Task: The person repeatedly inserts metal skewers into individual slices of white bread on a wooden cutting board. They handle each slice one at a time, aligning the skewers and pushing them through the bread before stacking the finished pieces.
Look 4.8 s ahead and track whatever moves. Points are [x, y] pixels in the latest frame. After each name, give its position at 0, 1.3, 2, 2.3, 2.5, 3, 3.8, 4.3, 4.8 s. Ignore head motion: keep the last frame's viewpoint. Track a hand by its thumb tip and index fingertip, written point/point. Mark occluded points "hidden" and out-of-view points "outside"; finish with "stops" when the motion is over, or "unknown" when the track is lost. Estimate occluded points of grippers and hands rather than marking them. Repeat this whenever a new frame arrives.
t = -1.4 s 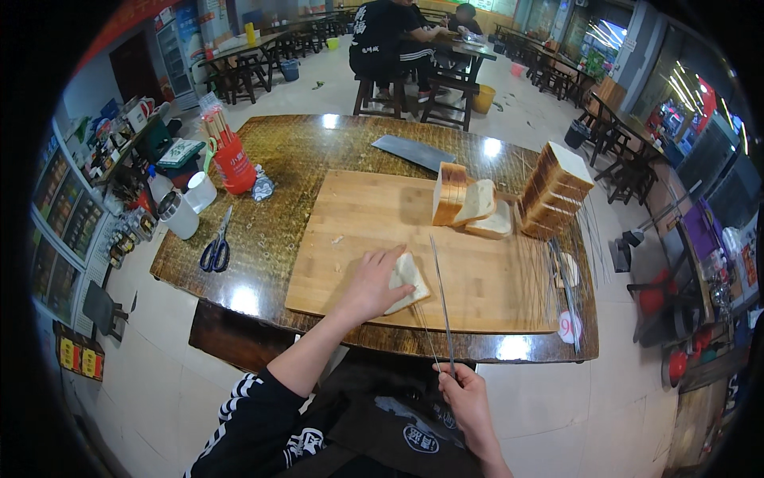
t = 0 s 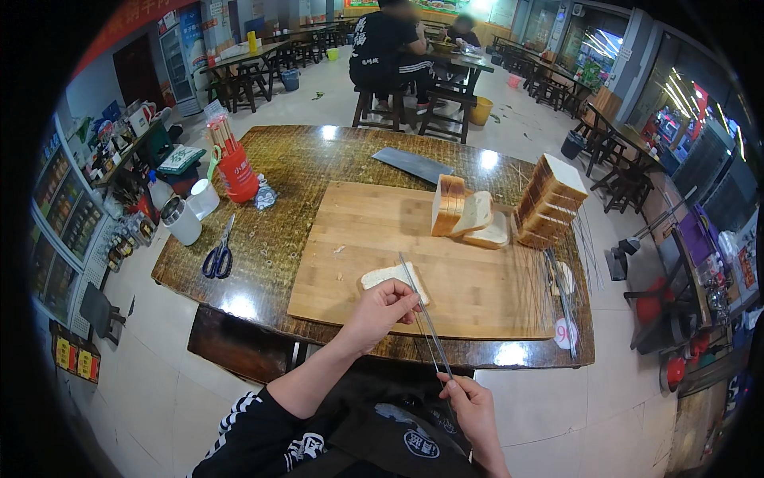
white bread slice: [395, 281] [397, 291] [396, 291] [396, 292] [396, 292] [398, 291] [398, 290] [405, 291] [433, 292]
thin metal skewer: [427, 342] [427, 342] [427, 342] [427, 342] [427, 342] [437, 362] [426, 342] [440, 344] [467, 343]
bunch of metal skewers: [430, 323] [461, 368] [452, 366] [454, 365] [454, 365] [444, 350] [414, 314] [432, 317] [458, 314]
left hand: [415, 296]/[413, 299] [376, 292]/[368, 279] [379, 305]/[367, 271] [379, 305]/[364, 269] [380, 307]/[363, 269] [380, 308]/[366, 269] [384, 309]/[363, 264] [365, 288]/[347, 253] [395, 288]/[394, 268]
right hand: [448, 384]/[439, 378] [475, 424]/[473, 415] [473, 425]/[472, 417] [476, 426]/[474, 418] [474, 425]/[473, 418] [454, 414]/[455, 406] [433, 377]/[434, 369] [442, 384]/[457, 384] [468, 387]/[480, 389]

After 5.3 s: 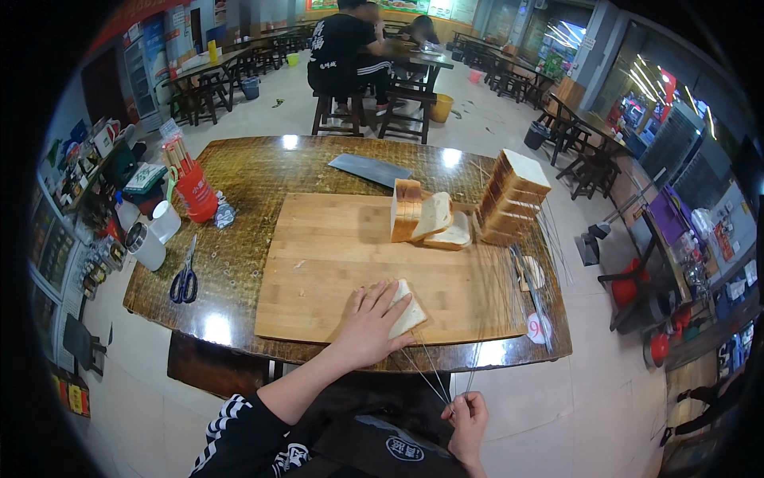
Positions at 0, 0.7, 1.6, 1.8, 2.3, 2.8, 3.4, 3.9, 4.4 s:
white bread slice: [405, 310] [399, 310] [538, 157] [532, 162] stops
white bread slice with a hole: [396, 210] [396, 210] [394, 212] [394, 212] [371, 218] [367, 296] [373, 294] stops
thin metal skewer: [436, 370] [433, 363] [561, 206] [558, 208] [557, 217] hidden hidden hidden hidden
bunch of metal skewers: [476, 353] [418, 345] [548, 177] [541, 177] [570, 203] [454, 320] [432, 374] [430, 372] [424, 366]
left hand: [410, 339]/[407, 296] [392, 312]/[388, 282] [407, 188]/[394, 189] [406, 186]/[395, 192] [358, 198]/[364, 200] [351, 290]/[342, 272] [373, 297]/[366, 266] stops
right hand: [456, 398]/[457, 404] [440, 401]/[454, 401] [565, 235]/[568, 230] [560, 235]/[564, 230] [578, 242]/[577, 240] [472, 377]/[469, 373] [439, 426]/[438, 419] [434, 432]/[430, 422] [428, 427]/[424, 418]

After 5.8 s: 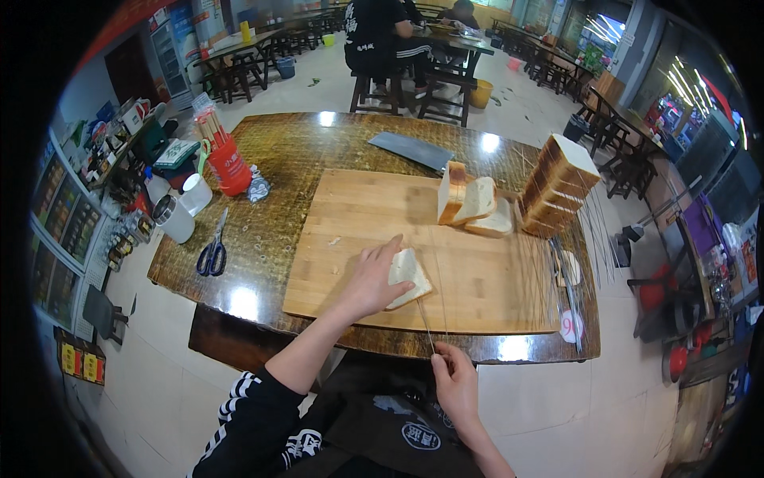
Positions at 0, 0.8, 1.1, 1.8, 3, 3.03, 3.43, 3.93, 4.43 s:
bunch of metal skewers: [438, 313] [435, 346] [440, 355] [439, 333] [432, 339] [431, 339] [432, 338] [431, 332] [432, 329]
left hand: [406, 281]/[394, 236] [415, 301]/[425, 306] [429, 309]/[432, 315] [450, 345]/[454, 341] [431, 321]/[432, 311] [433, 323]/[435, 312] [433, 325]/[438, 313] [439, 330]/[439, 311] [442, 337]/[440, 312]
right hand: [439, 358]/[439, 347] [459, 407]/[454, 390] [455, 393]/[446, 380] [450, 372]/[443, 364] [457, 387]/[451, 378] [457, 387]/[451, 379] [453, 387]/[443, 381] [450, 382]/[443, 375] [447, 377]/[441, 370]

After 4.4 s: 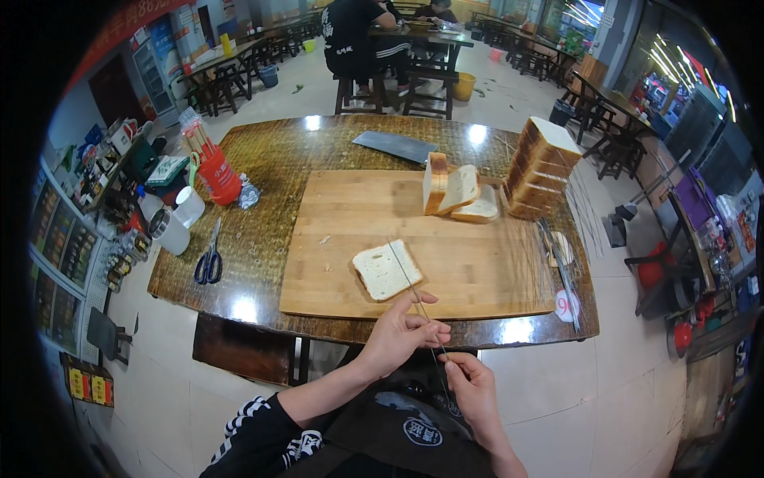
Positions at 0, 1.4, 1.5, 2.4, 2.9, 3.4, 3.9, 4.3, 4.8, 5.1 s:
bunch of metal skewers: [426, 318] [437, 348] [437, 348] [437, 349] [435, 347] [434, 346] [432, 337] stops
left hand: [436, 324]/[433, 300] [366, 279]/[357, 256] [367, 281]/[356, 256] [371, 286]/[356, 254] [370, 285]/[357, 254] [369, 287]/[356, 254] [372, 286]/[357, 254] [374, 288]/[350, 246] [372, 287]/[346, 244] [350, 274]/[331, 248]
right hand: [445, 364]/[438, 358] [497, 407]/[494, 399] [497, 407]/[493, 399] [500, 410]/[496, 403] [494, 408]/[492, 400] [474, 396]/[472, 388] [458, 378]/[456, 371] [456, 374]/[454, 367] [442, 367]/[443, 355] [444, 361]/[445, 350]

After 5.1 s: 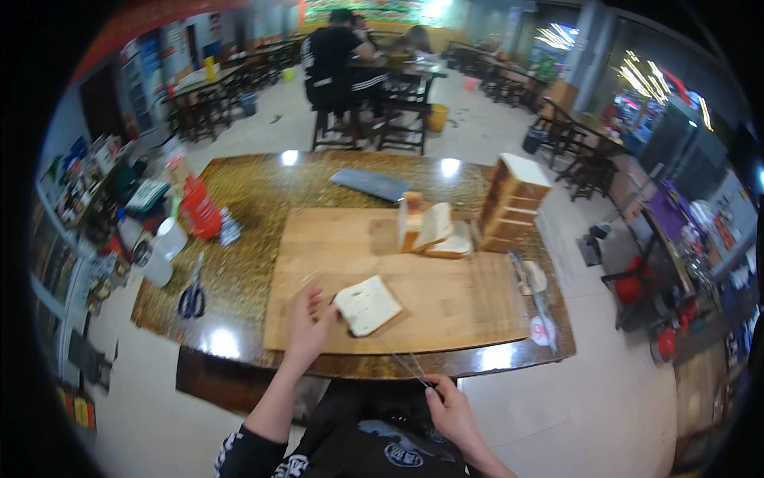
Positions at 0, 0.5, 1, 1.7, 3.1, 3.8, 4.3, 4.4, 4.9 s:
white bread slice with a hole: [368, 306] [525, 134] [528, 165] stops
white bread slice: [405, 222] [405, 222] [405, 222] [405, 222] [403, 222] [374, 224] [380, 311] stops
bunch of metal skewers: [409, 364] [555, 218] [553, 214] [550, 227] hidden hidden hidden hidden hidden
bunch of metal skewers: [536, 300] [536, 300] [536, 300] [537, 302] [557, 357] [525, 358] [427, 371] stops
left hand: [333, 310]/[314, 284] [323, 309]/[316, 290] [326, 311]/[322, 293] [327, 298]/[326, 283] [406, 209]/[399, 205] [360, 214]/[353, 204] [354, 315]/[340, 287] [357, 319]/[348, 300] [404, 348]/[402, 353]
right hand: [427, 390]/[427, 380] [573, 260]/[569, 233] [573, 234]/[563, 223] [543, 312]/[551, 306] [533, 390]/[522, 392] [499, 406]/[487, 408] [428, 439]/[413, 439] [428, 436]/[414, 436] [431, 431]/[415, 428]

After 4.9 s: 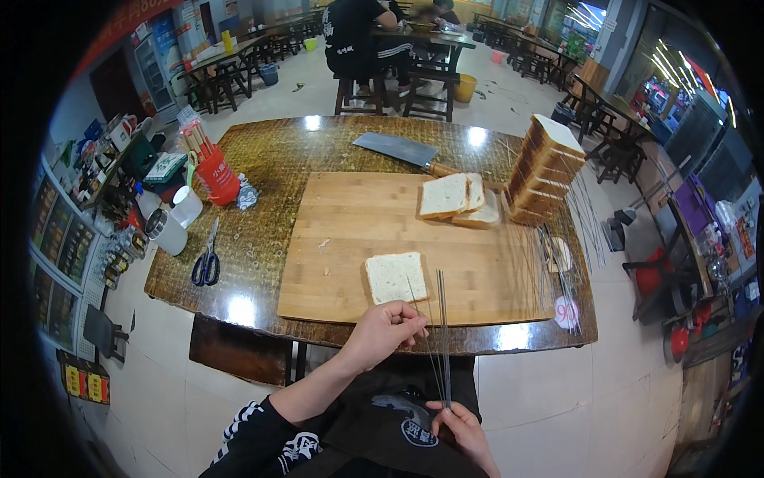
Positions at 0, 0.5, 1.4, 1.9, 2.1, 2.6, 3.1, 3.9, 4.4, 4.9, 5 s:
bunch of metal skewers: [444, 342] [466, 341] [461, 354] [458, 344] [457, 329] [450, 307] [460, 325] [454, 310] [462, 322] [457, 313] [454, 311]
left hand: [422, 320]/[420, 326] [420, 311]/[416, 316] [404, 290]/[395, 253] [404, 291]/[396, 252] [405, 291]/[398, 252] [407, 292]/[395, 249] [416, 307]/[421, 275] stops
right hand: [444, 409]/[428, 405] [450, 410]/[442, 404] [451, 419]/[443, 415] [449, 411]/[441, 407] [450, 396]/[442, 392] [443, 372]/[436, 369] [451, 394]/[443, 391] [445, 376]/[437, 375] [454, 396]/[445, 396] [449, 381]/[440, 381] [446, 379]/[438, 378]

